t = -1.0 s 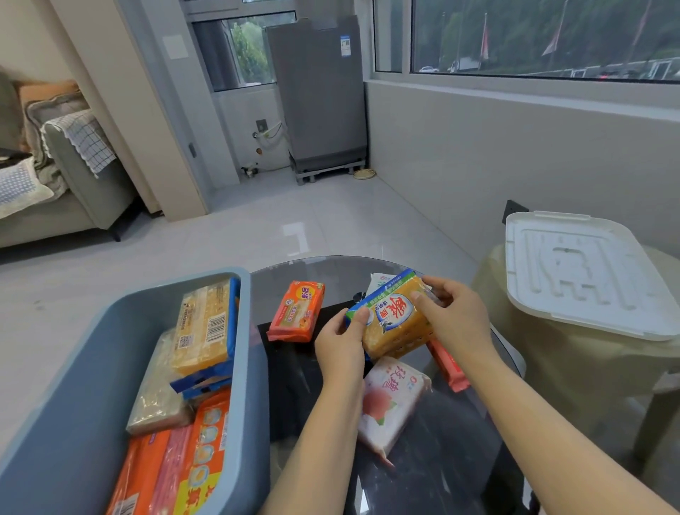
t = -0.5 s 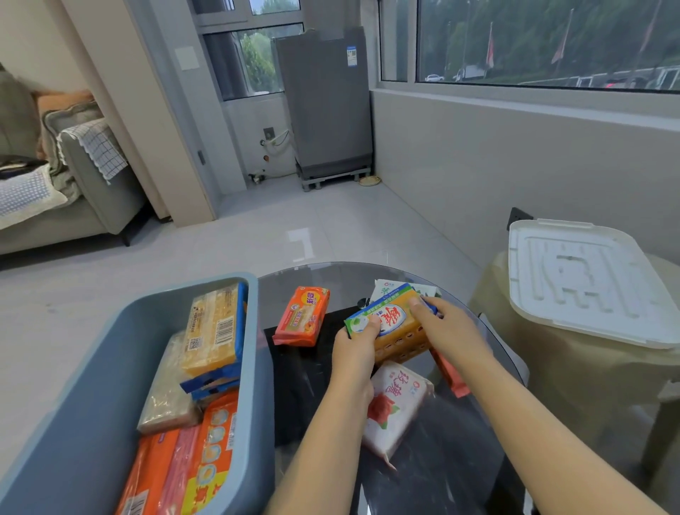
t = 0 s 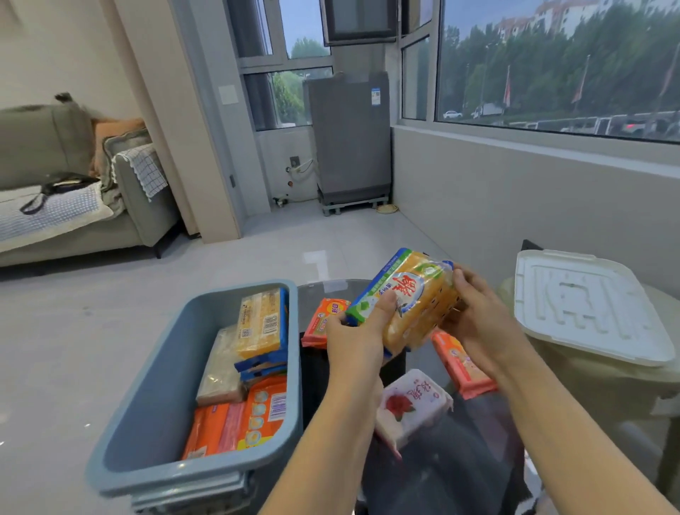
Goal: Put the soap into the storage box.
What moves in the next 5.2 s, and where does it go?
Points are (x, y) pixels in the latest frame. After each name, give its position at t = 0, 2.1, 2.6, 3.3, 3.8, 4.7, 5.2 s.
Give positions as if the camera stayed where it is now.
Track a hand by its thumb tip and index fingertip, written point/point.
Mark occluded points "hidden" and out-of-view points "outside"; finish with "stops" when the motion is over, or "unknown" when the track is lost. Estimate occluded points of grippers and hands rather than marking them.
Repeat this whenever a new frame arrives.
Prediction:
yellow soap pack with blue-green edge: (402, 291) (269, 326) (263, 325) (210, 325) (212, 324) (206, 326) (206, 326)
yellow soap pack with blue-green edge: (421, 324) (212, 340) (207, 366) stops
left hand: (392, 291)/(361, 300) (213, 351)/(212, 356) (199, 341)/(208, 348) (203, 340)/(199, 316) (211, 339)/(206, 316) (394, 357)/(398, 336) (399, 404)/(378, 388)
right hand: (451, 270)/(434, 269) (285, 282)/(281, 272) (271, 278)/(277, 267) (212, 294)/(217, 286) (227, 300)/(232, 281) (415, 353)/(398, 348) (411, 390)/(421, 378)

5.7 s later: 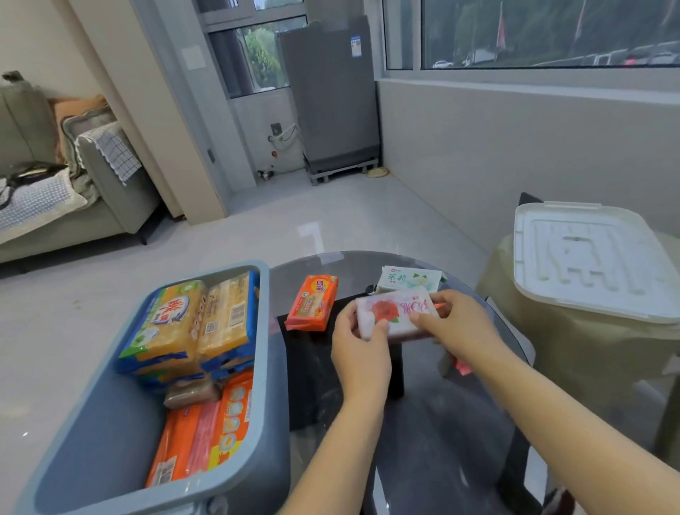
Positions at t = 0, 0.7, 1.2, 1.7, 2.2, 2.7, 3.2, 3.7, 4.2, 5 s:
white soap pack with red rose: (396, 314) (412, 273) (402, 260) (322, 255) (195, 356) (232, 398) (228, 401) (218, 409) stops
white and pale green soap pack: (409, 280) (414, 293) (409, 287) (326, 308) (214, 409) hidden hidden hidden hidden hidden
orange soap pack: (312, 303) (312, 303) (312, 303) (312, 303) (312, 303) (312, 303) (312, 303) (312, 303) (312, 303) (334, 297)
orange soap pack: (462, 364) (462, 364) (462, 364) (462, 364) (462, 364) (462, 364) (462, 364) (462, 364) (449, 336) (440, 337)
left hand: (382, 319)/(362, 296) (393, 267)/(387, 262) (387, 260)/(386, 258) (272, 258)/(251, 241) (170, 379)/(178, 390) (216, 406)/(195, 448) (222, 382)/(212, 418) (309, 327)/(305, 291) (370, 309)/(362, 298) (347, 299)/(332, 288)
right hand: (412, 312)/(420, 295) (432, 273)/(442, 275) (427, 248)/(429, 246) (353, 245)/(350, 245) (198, 315)/(204, 325) (212, 367)/(224, 369) (228, 349)/(212, 335) (349, 318)/(325, 313) (429, 307)/(428, 311) (421, 327)/(440, 291)

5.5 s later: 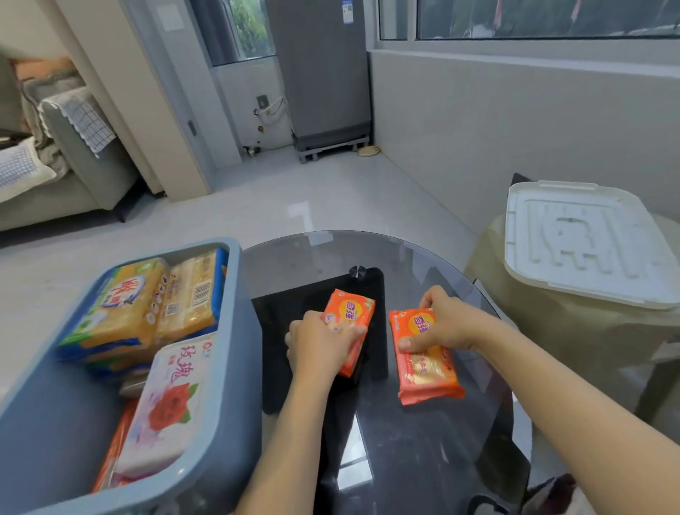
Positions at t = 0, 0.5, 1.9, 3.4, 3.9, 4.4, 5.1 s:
yellow soap pack with blue-green edge: (117, 305) (117, 305) (117, 305) (117, 305) (117, 305) (117, 305) (311, 240)
white soap pack with red rose: (170, 401) (170, 401) (170, 401) (170, 401) (170, 401) (170, 401) (300, 335)
orange soap pack: (345, 329) (341, 362) outside (82, 414) (89, 419) (91, 415) (250, 308)
orange soap pack: (424, 356) (424, 377) outside hidden hidden hidden hidden
blue plastic storage box: (133, 388) (133, 388) (133, 388) (133, 388) (133, 388) (150, 403) (296, 338)
left hand: (362, 321)/(323, 315) (361, 341)/(322, 324) outside (42, 374)/(45, 360) (29, 379)/(12, 346) (29, 399)/(18, 371) (207, 256)/(211, 264)
right hand: (398, 347)/(418, 312) (405, 357)/(424, 345) (56, 346)/(98, 326) (87, 358)/(95, 360) (97, 342)/(103, 327) (202, 291)/(227, 276) (365, 286)/(400, 274)

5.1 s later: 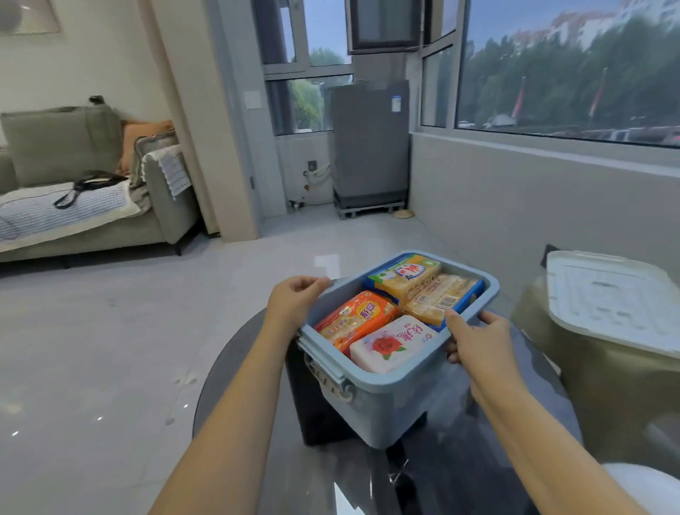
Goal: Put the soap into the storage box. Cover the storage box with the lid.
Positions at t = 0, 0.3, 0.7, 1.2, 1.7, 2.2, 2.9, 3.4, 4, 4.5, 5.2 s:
yellow soap pack with blue-green edge: (404, 274) (414, 277) (422, 278) (430, 280) (469, 275) (469, 275) (469, 275) (469, 275) hidden hidden hidden
white soap pack with red rose: (393, 344) (396, 344) (388, 341) (358, 326) (344, 331) (344, 331) (344, 331) (344, 331) (344, 331) hidden hidden
orange soap pack: (356, 320) (362, 318) (359, 315) (346, 302) (344, 302) (344, 302) (344, 302) (344, 302) (344, 302) hidden hidden
blue plastic storage box: (391, 345) (401, 348) (409, 348) stops
white plastic lid with gray handle: (618, 301) (618, 301) (618, 301) (618, 301) (618, 301) (627, 297) (610, 257) (506, 207) (388, 258) (393, 300) (393, 301)
left hand: (330, 277)/(328, 285) (341, 312)/(305, 298) (342, 330)/(328, 321) (315, 298)/(300, 300) (444, 271)/(435, 252) (591, 284)/(586, 277) (593, 245)/(571, 232) (484, 199)/(469, 156) (292, 257)/(284, 247) (304, 296)/(288, 323) (307, 298)/(296, 317)
right hand: (445, 311)/(468, 308) (459, 300)/(505, 290) (483, 283)/(491, 281) (470, 300)/(493, 303) (537, 277)/(528, 280) (583, 320)/(588, 323) (665, 243)/(674, 248) outside (495, 226)/(476, 224) (465, 272)/(463, 276) (462, 275)/(464, 283)

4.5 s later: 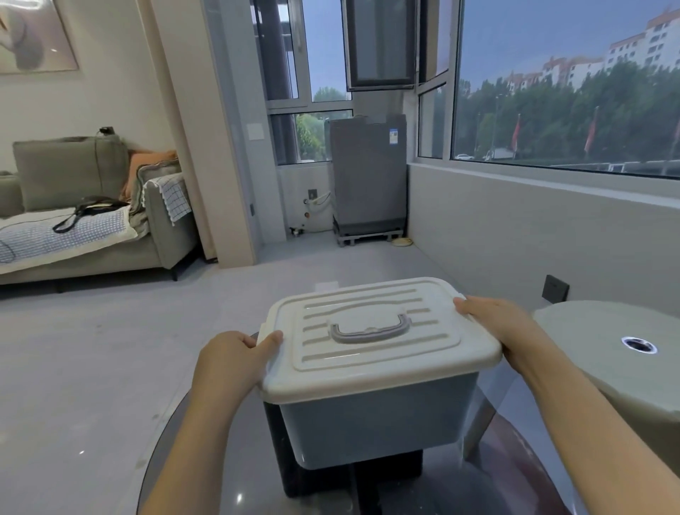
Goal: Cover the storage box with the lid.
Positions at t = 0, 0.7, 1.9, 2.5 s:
blue plastic storage box: (374, 409) (374, 409) (375, 407) (337, 404)
white plastic lid with gray handle: (374, 334) (375, 336) (374, 337) (334, 335)
left hand: (275, 328)/(257, 359) (280, 331)/(265, 353) (273, 332)/(264, 353) (240, 332)/(230, 342)
right hand: (452, 304)/(449, 309) (450, 308)/(452, 317) (457, 305)/(464, 321) (425, 309)/(424, 327)

